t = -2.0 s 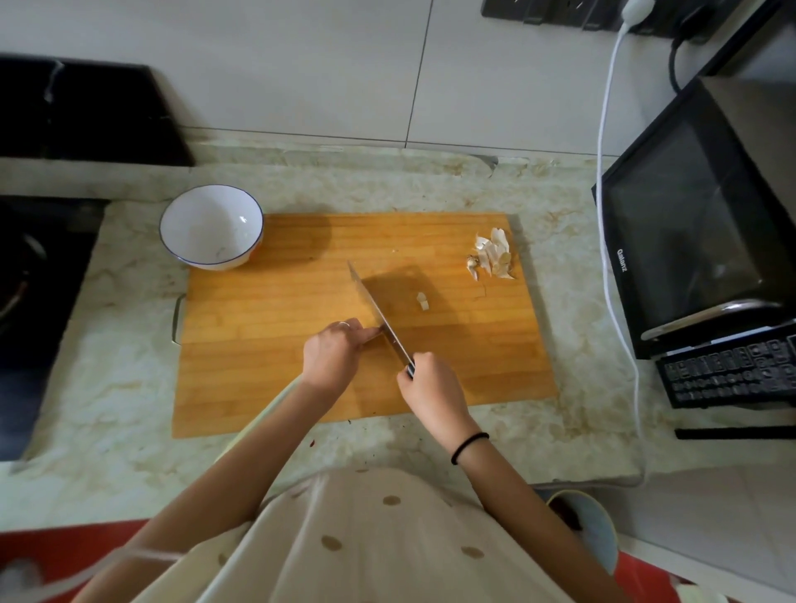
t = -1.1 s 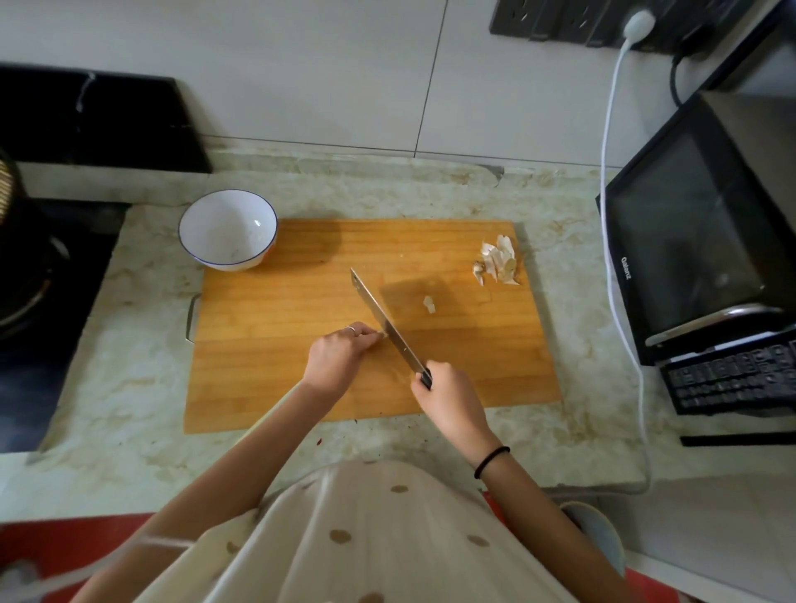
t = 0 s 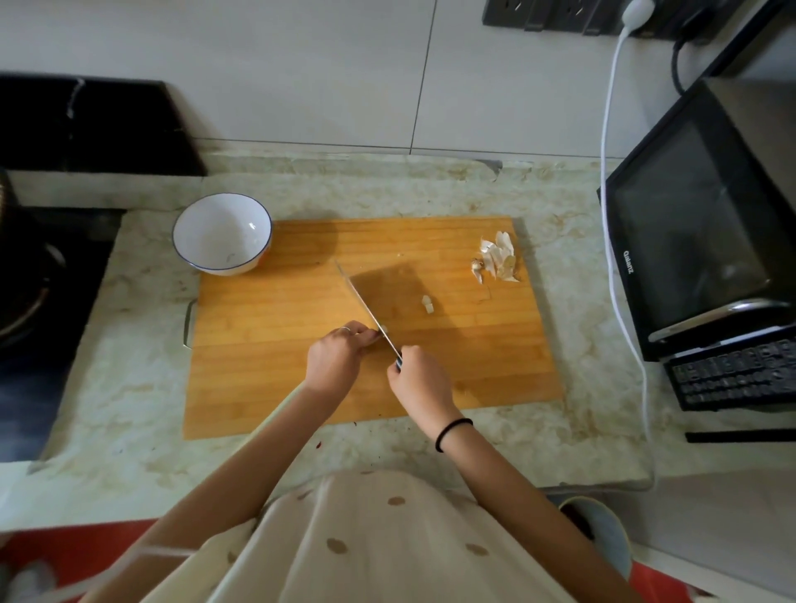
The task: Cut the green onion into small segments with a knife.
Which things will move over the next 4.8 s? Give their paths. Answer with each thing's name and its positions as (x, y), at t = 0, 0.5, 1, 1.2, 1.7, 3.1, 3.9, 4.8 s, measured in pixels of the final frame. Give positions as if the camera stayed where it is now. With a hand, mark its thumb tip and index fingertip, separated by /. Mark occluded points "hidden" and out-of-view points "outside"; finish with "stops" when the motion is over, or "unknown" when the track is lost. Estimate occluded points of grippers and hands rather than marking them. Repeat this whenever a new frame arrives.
kitchen knife with black handle: (374, 318) (396, 310) (387, 333) (387, 330) (386, 319) (379, 328) (388, 314) (380, 338)
green onion stalk: (292, 397) (304, 386) (307, 384) (307, 383) (308, 381) (301, 389) (296, 396) (297, 394)
left hand: (353, 361)/(375, 346) (361, 349)/(385, 334) (364, 351)/(380, 340) (364, 353)/(379, 342) (358, 342)/(379, 337) (359, 351)/(371, 343) (357, 360)/(372, 348) (358, 353)/(372, 342)
right hand: (396, 363)/(399, 374) (422, 356)/(431, 372) (421, 380)/(431, 393) (419, 378)/(429, 393) (414, 368)/(421, 379) (411, 375)/(417, 388) (411, 357)/(420, 365) (414, 384)/(423, 400)

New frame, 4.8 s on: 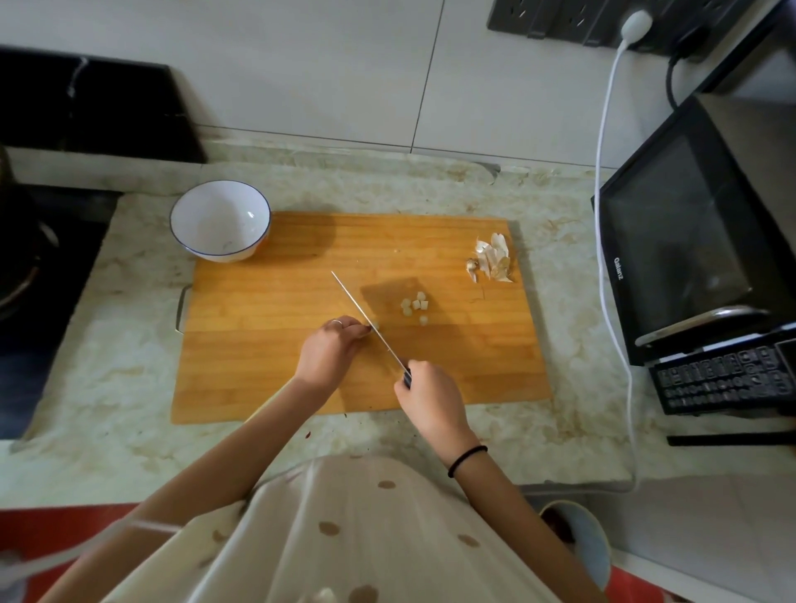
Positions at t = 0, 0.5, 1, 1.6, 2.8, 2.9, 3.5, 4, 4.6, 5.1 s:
kitchen knife with black handle: (374, 329) (371, 312) (394, 302) (372, 334) (369, 316) (378, 311) (359, 335) (362, 333) (368, 322) (374, 333)
right hand: (406, 376)/(414, 392) (394, 360)/(398, 370) (421, 356)/(430, 371) (407, 383)/(419, 397) (398, 363)/(403, 374) (403, 358)/(407, 373) (399, 381)/(409, 396) (394, 379)/(398, 395) (397, 372)/(405, 380) (408, 380)/(412, 396)

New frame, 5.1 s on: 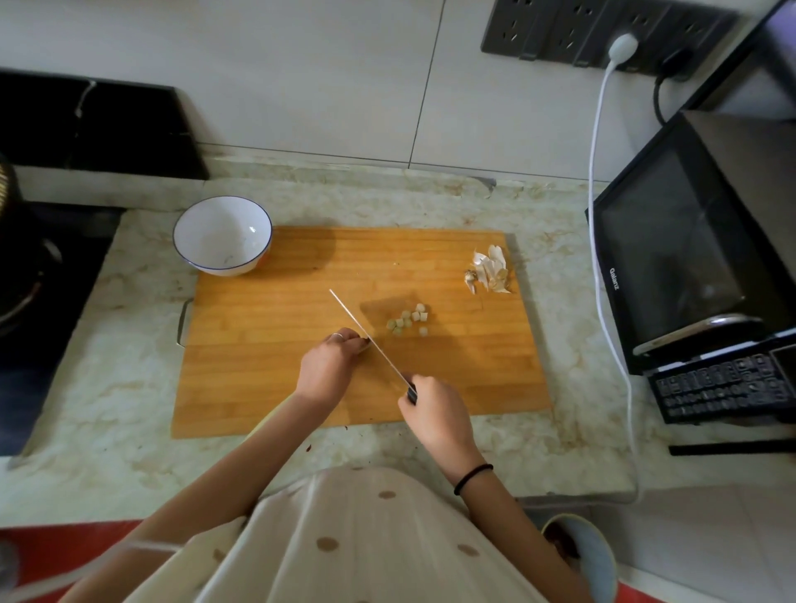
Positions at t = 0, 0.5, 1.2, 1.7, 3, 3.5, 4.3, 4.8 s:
kitchen knife with black handle: (374, 344) (369, 347) (363, 328) (389, 320) (355, 346) (355, 324) (372, 322) (375, 340)
green onion stalk: (290, 397) (285, 400) (289, 396) (285, 400) (280, 401) (283, 400) (270, 405) (283, 399)
right hand: (409, 391)/(413, 407) (405, 390)/(404, 394) (388, 373)/(393, 383) (414, 367)/(422, 380) (389, 386)/(387, 396) (380, 369)/(386, 382) (396, 369)/(399, 380) (407, 389)/(406, 399)

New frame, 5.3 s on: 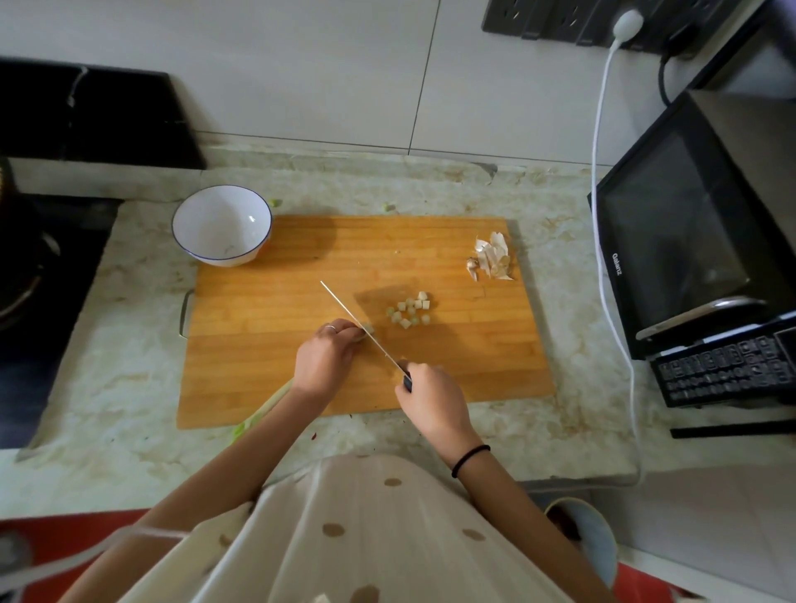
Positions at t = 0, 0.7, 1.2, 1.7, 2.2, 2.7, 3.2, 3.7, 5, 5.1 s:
kitchen knife with black handle: (368, 334) (357, 311) (386, 307) (367, 331) (367, 327) (360, 320) (386, 305) (365, 332) (346, 301) (352, 300)
right hand: (406, 377)/(401, 382) (386, 358)/(390, 367) (408, 353)/(413, 366) (403, 377)/(409, 390) (401, 375)/(407, 387) (388, 364)/(393, 373) (406, 352)/(410, 365) (400, 379)/(408, 392) (372, 347)/(379, 357) (377, 347)/(385, 355)

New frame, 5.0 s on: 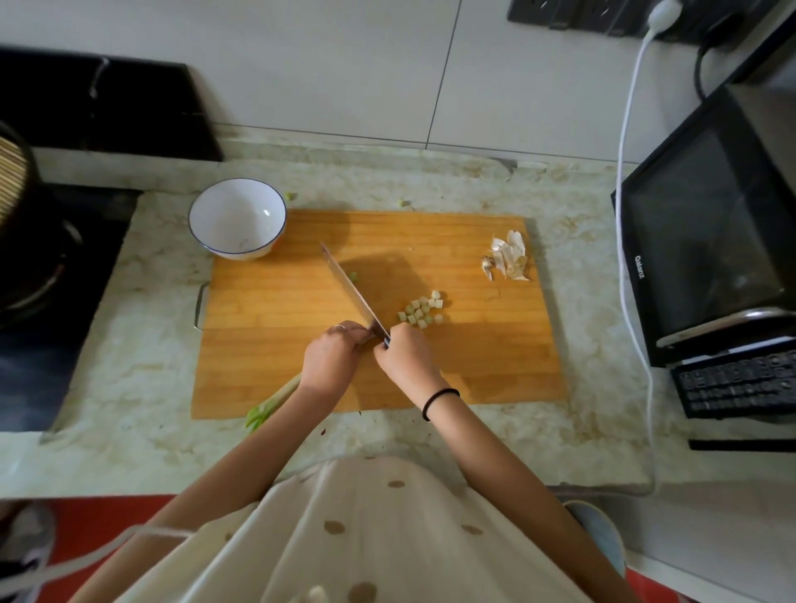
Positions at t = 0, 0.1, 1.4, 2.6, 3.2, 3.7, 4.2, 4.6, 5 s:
kitchen knife with black handle: (358, 300) (364, 299) (371, 329) (382, 328) (375, 325) (370, 304) (381, 321) (370, 328) (369, 323)
right hand: (383, 346)/(390, 357) (388, 346)/(396, 355) (405, 377)/(412, 391) (413, 375)/(424, 392) (401, 375)/(408, 387) (390, 351)/(398, 361) (410, 370)/(418, 388) (405, 374)/(412, 391) (403, 371)/(409, 384)

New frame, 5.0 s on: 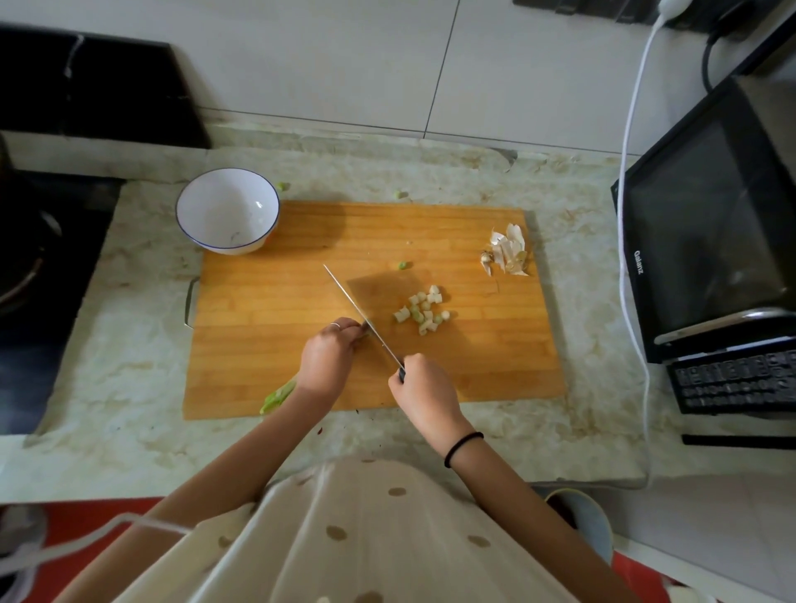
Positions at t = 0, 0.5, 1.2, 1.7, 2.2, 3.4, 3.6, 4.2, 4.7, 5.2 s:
kitchen knife with black handle: (367, 322) (367, 309) (378, 333) (372, 332) (369, 324) (392, 318) (371, 337) (361, 339) (360, 339) (358, 331)
right hand: (402, 371)/(409, 385) (394, 356)/(404, 365) (410, 378)/(422, 397) (406, 381)/(417, 399) (399, 374)/(407, 387) (420, 367)/(426, 386) (407, 383)/(419, 402) (394, 388)/(400, 402) (392, 388)/(400, 403) (388, 382)/(397, 397)

